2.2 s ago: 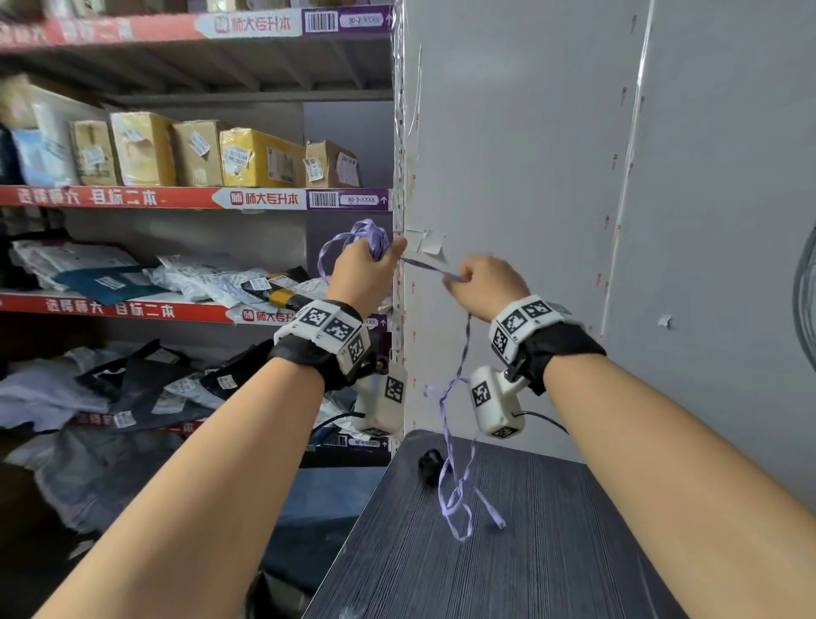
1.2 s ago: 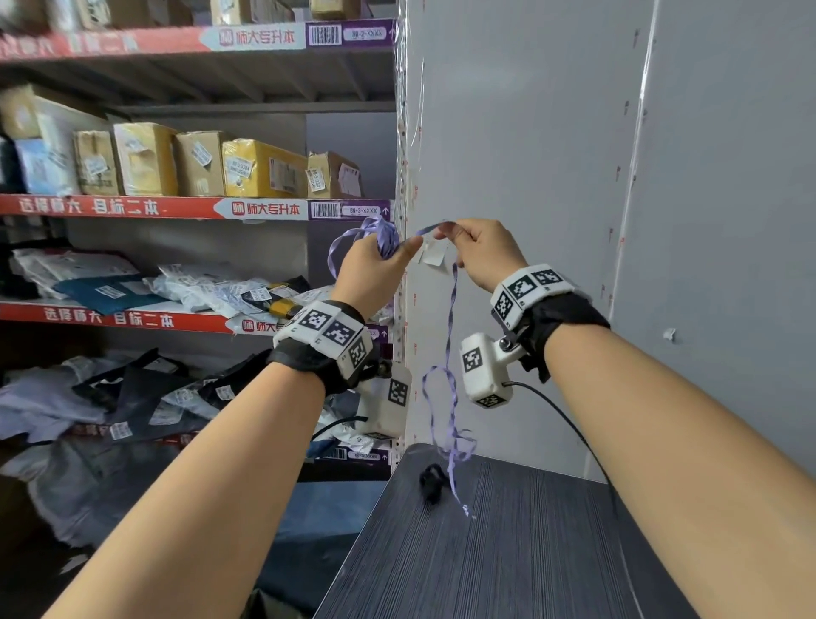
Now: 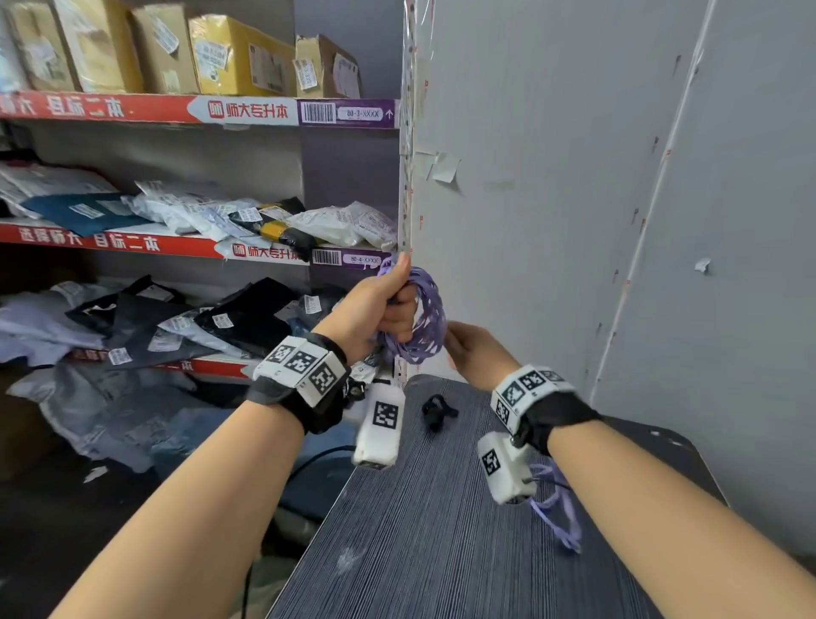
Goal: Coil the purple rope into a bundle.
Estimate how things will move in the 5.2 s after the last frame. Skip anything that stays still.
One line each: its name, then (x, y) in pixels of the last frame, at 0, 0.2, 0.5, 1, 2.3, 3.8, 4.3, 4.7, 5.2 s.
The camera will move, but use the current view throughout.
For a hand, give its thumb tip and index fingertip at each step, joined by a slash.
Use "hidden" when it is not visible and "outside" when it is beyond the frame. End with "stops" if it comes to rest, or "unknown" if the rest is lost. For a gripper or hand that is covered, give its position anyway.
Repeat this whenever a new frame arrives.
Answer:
purple rope: (423, 314) (418, 316) (357, 315) (423, 427) (383, 480) (373, 479) stops
left hand: (408, 252)/(395, 294) (402, 263)/(401, 298) (409, 316)/(388, 340) (457, 439)/(430, 471) (402, 482)/(399, 498) (392, 480)/(386, 497) (388, 481)/(384, 500) (388, 481)/(385, 500) (395, 480)/(391, 501)
right hand: (435, 325)/(434, 349) (418, 371)/(416, 368) (419, 388)/(407, 377) (441, 462)/(450, 460) (560, 488)/(553, 489) (516, 495)/(502, 495) (612, 494)/(614, 499) (575, 481)/(575, 464) (435, 505)/(422, 467)

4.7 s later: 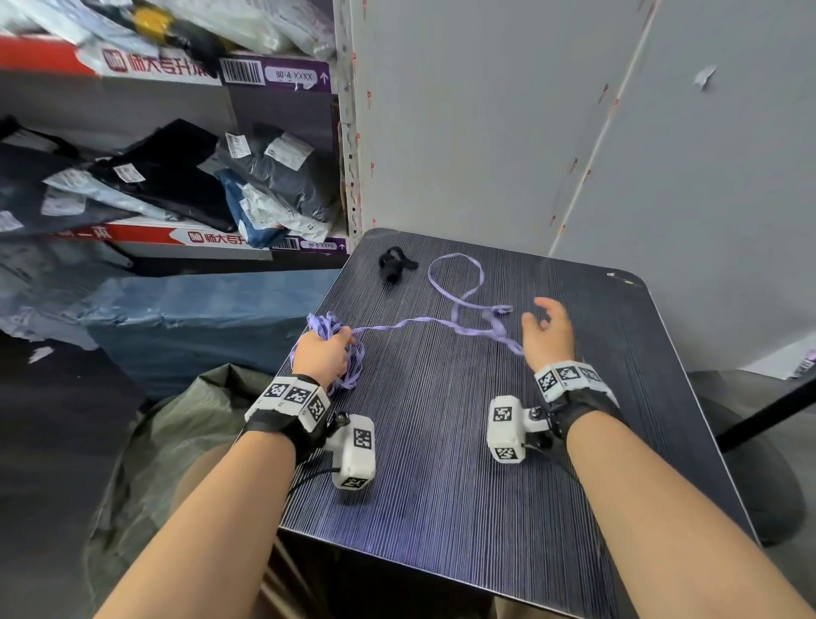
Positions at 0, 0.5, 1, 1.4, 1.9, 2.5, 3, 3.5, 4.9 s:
purple rope: (329, 329) (329, 329) (331, 325) (375, 311) (308, 237) (353, 296) (364, 310) (354, 319) (332, 324)
left hand: (344, 330)/(341, 347) (351, 328)/(348, 347) (370, 331)/(351, 356) (388, 308)/(391, 333) (329, 226)/(330, 255) (402, 323)/(366, 341) (383, 330)/(371, 350) (378, 332)/(373, 349) (355, 327)/(356, 346)
right hand: (533, 317)/(534, 302) (392, 347)/(379, 314) (391, 292)/(383, 292) (401, 278)/(378, 262) (416, 335)/(370, 303) (393, 350)/(399, 345) (399, 329)/(399, 325) (408, 329)/(406, 329) (433, 350)/(414, 349)

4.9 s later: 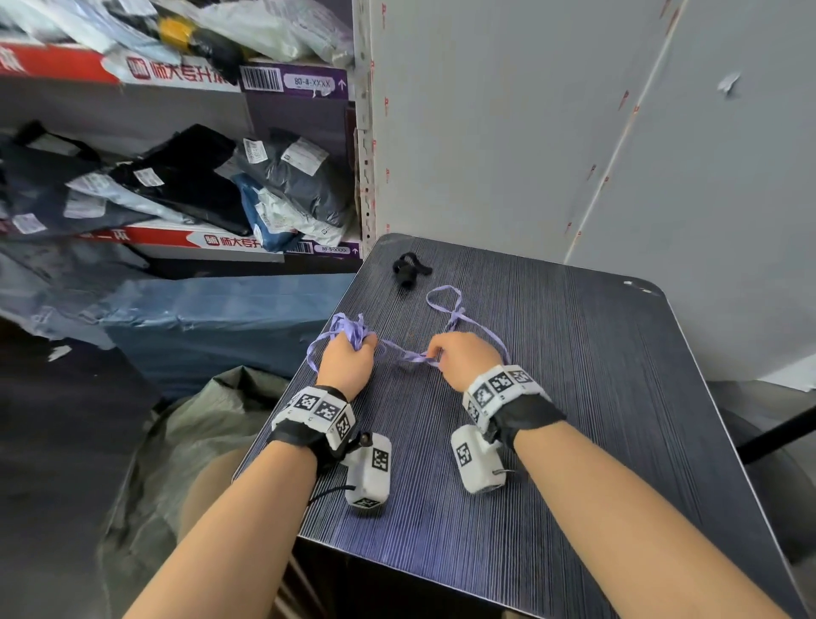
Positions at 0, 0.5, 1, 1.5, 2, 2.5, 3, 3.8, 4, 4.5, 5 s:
purple rope: (348, 331) (355, 332) (354, 335) (346, 332) (344, 326) (349, 176) (400, 93) (303, 147) (291, 131) (362, 56) (396, 164)
left hand: (370, 334)/(372, 353) (376, 339)/(379, 357) (376, 340)/(385, 356) (367, 335)/(374, 351) (362, 328)/(367, 349) (377, 176)/(375, 202) (433, 108)/(410, 141) (339, 154)/(334, 189) (330, 139)/(321, 174) (398, 44)/(376, 85) (394, 82)/(353, 142)
right hand: (448, 358)/(429, 357) (464, 320)/(448, 317) (412, 335)/(435, 313) (504, 322)/(489, 317) (556, 297)/(536, 291) (515, 166)/(503, 191) (485, 180)/(454, 155) (511, 206)/(492, 198) (512, 152)/(503, 157) (525, 25)/(510, 33) (482, 90)/(474, 111)

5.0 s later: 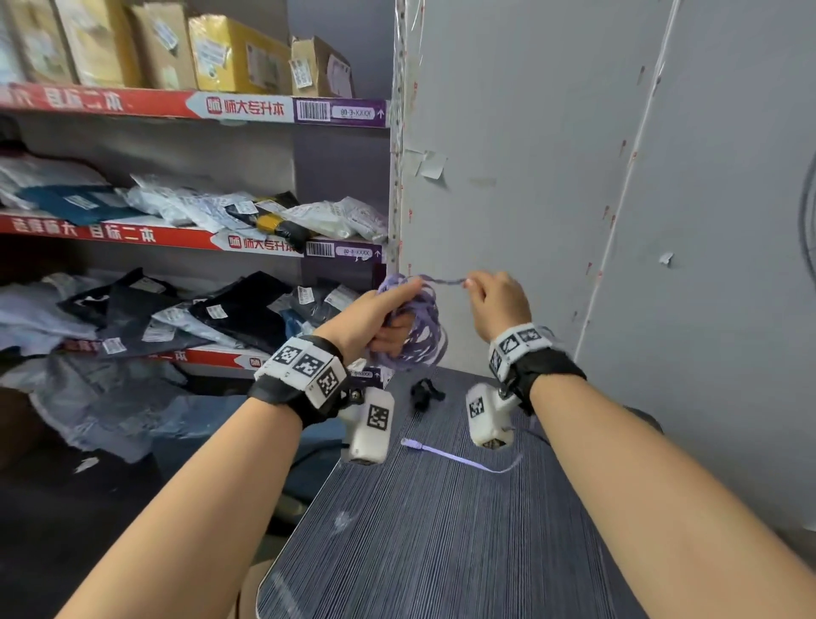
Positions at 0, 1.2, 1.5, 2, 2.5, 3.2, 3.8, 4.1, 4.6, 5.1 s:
purple rope: (418, 322) (400, 372) (345, 361) (304, 358) (337, 344) (416, 357) (424, 369) (437, 392) (443, 365) (382, 335)
left hand: (419, 280)/(394, 315) (419, 403)/(410, 409) (364, 371)/(358, 378) (319, 373)/(321, 388) (360, 356)/(359, 374) (440, 371)/(428, 390) (450, 367)/(432, 396) (448, 362)/(434, 383) (425, 317)/(423, 356) (423, 341)/(412, 355)
right hand: (476, 275)/(471, 285) (429, 404)/(431, 414) (460, 430)/(451, 432) (484, 379)/(505, 395) (525, 308)/(518, 316) (460, 378)/(446, 368) (455, 370)/(436, 364) (449, 360)/(451, 352) (444, 379)/(438, 395) (435, 412)/(431, 409)

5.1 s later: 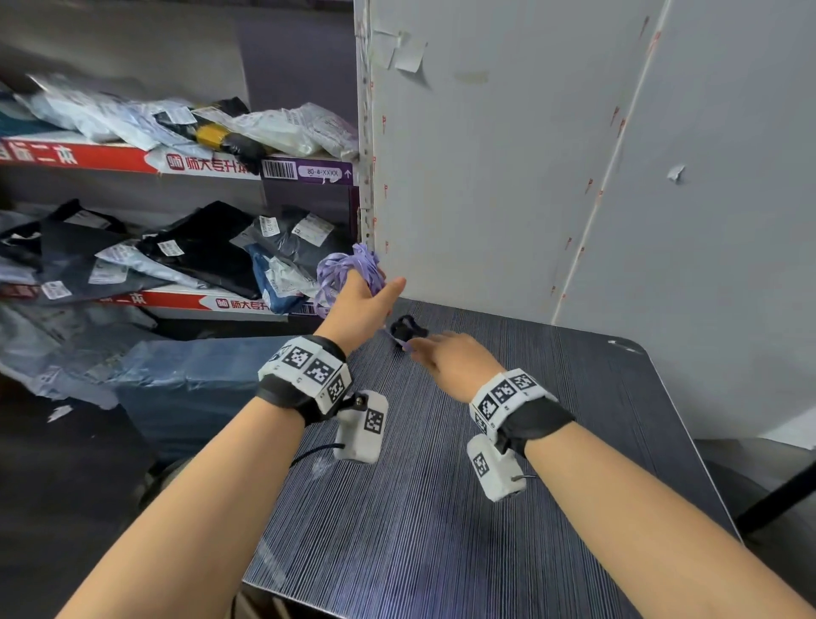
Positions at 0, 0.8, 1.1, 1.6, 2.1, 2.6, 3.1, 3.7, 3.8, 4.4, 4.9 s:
purple rope: (352, 268) (378, 331) (378, 366) (372, 408) (375, 410) (371, 409) stops
left hand: (401, 274)/(388, 290) (420, 342)/(406, 366) (423, 383)/(394, 405) (396, 402)/(387, 419) (387, 415)/(388, 424) (382, 407)/(393, 419) (377, 407)/(387, 418) stops
right hand: (416, 353)/(412, 350) (422, 368)/(426, 369) (436, 405)/(438, 383) (461, 386)/(465, 373) (443, 381)/(445, 359) (422, 430)/(424, 430) (505, 352)/(490, 370) (445, 387)/(437, 379) (429, 403)/(423, 401) (444, 395)/(443, 386) (453, 370)/(449, 373)

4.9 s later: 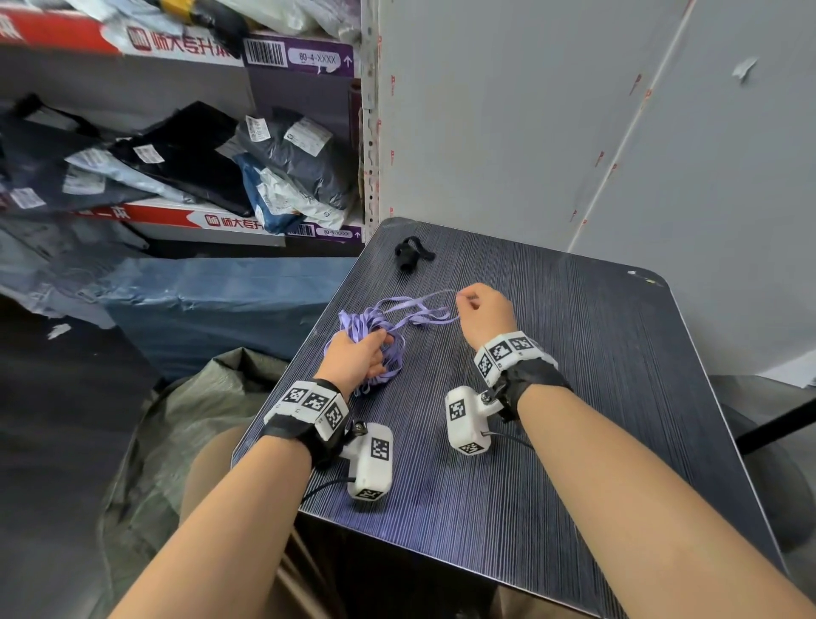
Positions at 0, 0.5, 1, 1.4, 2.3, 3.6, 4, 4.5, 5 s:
purple rope: (372, 327) (371, 330) (377, 330) (392, 301) (395, 280) (393, 238) (336, 214) (347, 232) (353, 230)
left hand: (381, 333)/(389, 344) (381, 336)/(389, 344) (387, 334)/(393, 344) (406, 305)/(395, 327) (412, 299)/(411, 303) (383, 199)/(378, 235) (388, 221)/(380, 227) (401, 236)/(379, 246) (396, 216)/(401, 243)
right hand: (463, 293)/(458, 297) (520, 246)/(536, 220) (430, 315)/(420, 289) (429, 304)/(420, 305) (420, 248)/(404, 236) (401, 292)/(392, 284) (385, 299)/(391, 302) (371, 293)/(385, 290) (374, 314)/(390, 279)

